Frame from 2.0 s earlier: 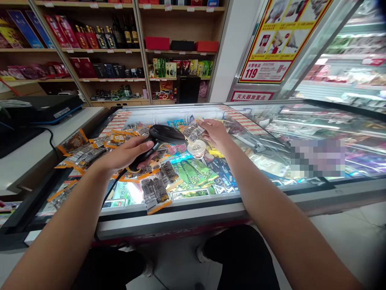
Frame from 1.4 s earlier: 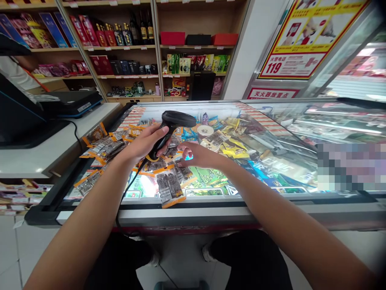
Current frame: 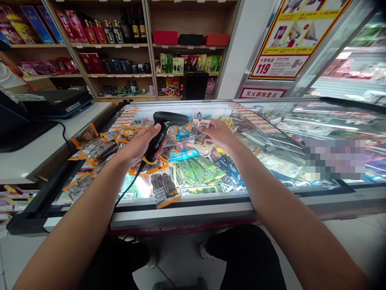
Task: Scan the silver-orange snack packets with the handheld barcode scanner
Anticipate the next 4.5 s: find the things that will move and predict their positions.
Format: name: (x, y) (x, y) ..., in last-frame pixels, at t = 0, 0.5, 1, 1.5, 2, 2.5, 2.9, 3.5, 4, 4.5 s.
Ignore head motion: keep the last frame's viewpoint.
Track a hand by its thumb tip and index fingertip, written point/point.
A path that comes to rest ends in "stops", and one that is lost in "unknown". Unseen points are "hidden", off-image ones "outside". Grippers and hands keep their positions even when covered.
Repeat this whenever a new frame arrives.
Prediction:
black handheld barcode scanner: (163, 127) (160, 124) (156, 123) (165, 130) (148, 118) (149, 120) (150, 119) (153, 123) (160, 127) (156, 122)
silver-orange snack packet: (164, 188) (164, 188) (170, 166) (195, 133) hidden hidden hidden hidden hidden hidden
silver-orange snack packet: hidden hidden hidden hidden (165, 141) (165, 141) (165, 141) (174, 128) (181, 134) hidden
left hand: (165, 124)/(162, 140) (161, 120)/(161, 136) (160, 120)/(157, 136) (167, 127)/(162, 140) (150, 112)/(151, 126) (153, 113)/(151, 126) (153, 113)/(151, 126) (159, 119)/(153, 131) (163, 125)/(159, 137) (159, 120)/(155, 135)
right hand: (197, 128)/(200, 128) (192, 134)/(195, 127) (170, 164)/(171, 157) (195, 130)/(202, 129) (199, 129)/(200, 120) (207, 136)/(205, 130) (173, 133)/(174, 138) (179, 128)/(181, 119) (183, 128)/(181, 119) (211, 129)/(225, 113)

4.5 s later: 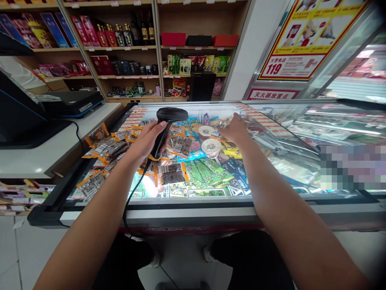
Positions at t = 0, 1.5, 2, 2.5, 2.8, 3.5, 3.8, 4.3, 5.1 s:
black handheld barcode scanner: (166, 123) (166, 127) (169, 129) (180, 138) (176, 134) (161, 122) (170, 124) (175, 130) (159, 120)
silver-orange snack packet: hidden (178, 143) (190, 135) (201, 120) (204, 124) hidden hidden hidden hidden
silver-orange snack packet: (172, 173) (172, 173) (172, 173) (172, 173) (172, 173) (169, 172) (187, 138) (197, 135) hidden
left hand: (170, 121)/(165, 136) (169, 123)/(166, 136) (172, 126)/(168, 137) (184, 137)/(176, 147) (181, 132)/(175, 142) (165, 114)/(163, 129) (173, 123)/(168, 134) (179, 131)/(173, 140) (163, 114)/(160, 125)
right hand: (220, 130)/(234, 115) (208, 129)/(208, 120) (190, 131)/(189, 132) (197, 122)/(197, 124) (202, 123)/(201, 124) (180, 181)/(173, 166) (191, 127)/(189, 128) (196, 122)/(196, 126) (207, 138)/(201, 135)

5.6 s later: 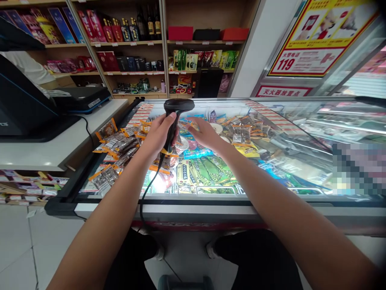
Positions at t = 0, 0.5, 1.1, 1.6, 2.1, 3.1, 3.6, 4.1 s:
black handheld barcode scanner: (174, 115) (167, 112) (180, 122) (189, 134) (189, 130) (184, 127) (187, 132) (188, 132)
silver-orange snack packet: hidden (183, 132) (206, 123) (207, 122) (211, 124) hidden hidden hidden
silver-orange snack packet: hidden hidden hidden hidden hidden (188, 136) (199, 126) (210, 116)
left hand: (178, 111)/(175, 124) (170, 103)/(172, 118) (183, 119)/(178, 131) (194, 132)/(185, 148) (193, 129)/(185, 142) (188, 126)/(183, 137) (192, 130)/(186, 143) (192, 128)/(186, 142)
right hand: (188, 125)/(186, 118) (187, 140)/(178, 131) (205, 133)/(200, 119) (211, 124)/(204, 114) (217, 126)/(207, 119) (191, 139)/(187, 129) unknown

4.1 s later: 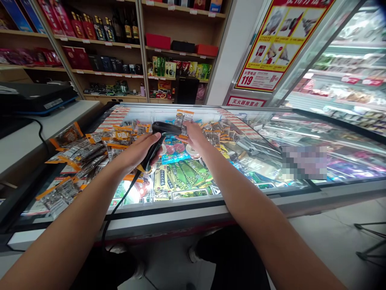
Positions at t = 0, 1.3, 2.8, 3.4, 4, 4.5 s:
black handheld barcode scanner: (159, 137) (146, 127) (141, 124) (143, 126) (142, 125) (137, 121)
silver-orange snack packet: hidden hidden (157, 144) (170, 128) (186, 122) hidden
left hand: (163, 133)/(159, 147) (147, 117)/(148, 131) (141, 113)/(145, 127) (144, 114)/(145, 128) (142, 113)/(145, 128) (135, 109)/(141, 124)
right hand: (182, 122)/(184, 122) (166, 139)/(169, 131) (151, 148)/(154, 136) (166, 133)/(170, 118) (186, 123)/(192, 106) (160, 135)/(163, 132)

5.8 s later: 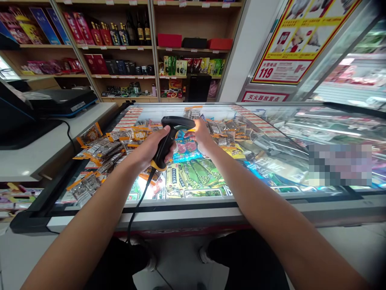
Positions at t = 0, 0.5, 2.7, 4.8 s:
black handheld barcode scanner: (171, 133) (158, 124) (163, 126) (165, 127)
silver-orange snack packet: (193, 115) (207, 112) hidden hidden
silver-orange snack packet: (155, 169) (155, 169) (155, 169) (196, 134)
left hand: (174, 124)/(173, 141) (159, 112)/(162, 128) (167, 119)/(163, 134) (169, 123)/(164, 134)
right hand: (193, 118)/(188, 122) (215, 112)/(214, 109) unknown

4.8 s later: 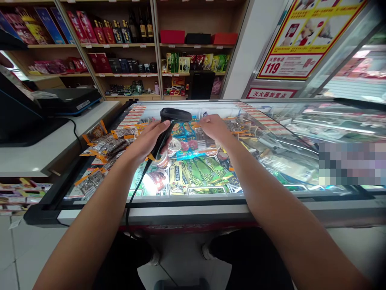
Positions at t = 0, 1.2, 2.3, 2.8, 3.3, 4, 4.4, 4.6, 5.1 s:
black handheld barcode scanner: (169, 124) (154, 118) (167, 128) (156, 119) (155, 118) (170, 132) (139, 110) (135, 109) (151, 116)
silver-orange snack packet: hidden (177, 124) (196, 111) hidden hidden hidden hidden hidden hidden
silver-orange snack packet: hidden hidden hidden (171, 155) (187, 125) hidden hidden hidden hidden
silver-orange snack packet: hidden hidden hidden hidden hidden hidden hidden (158, 132) (173, 124)
left hand: (173, 120)/(167, 132) (156, 111)/(156, 124) (169, 125)/(165, 137) (159, 111)/(160, 127) (156, 107)/(161, 127) (170, 123)/(171, 143) (133, 94)/(146, 115) (127, 94)/(143, 114) (151, 105)/(155, 123)
right hand: (201, 125)/(202, 132) (179, 122)/(182, 126) (196, 111)/(199, 115) (170, 148)/(172, 136) (188, 111)/(180, 121) unknown

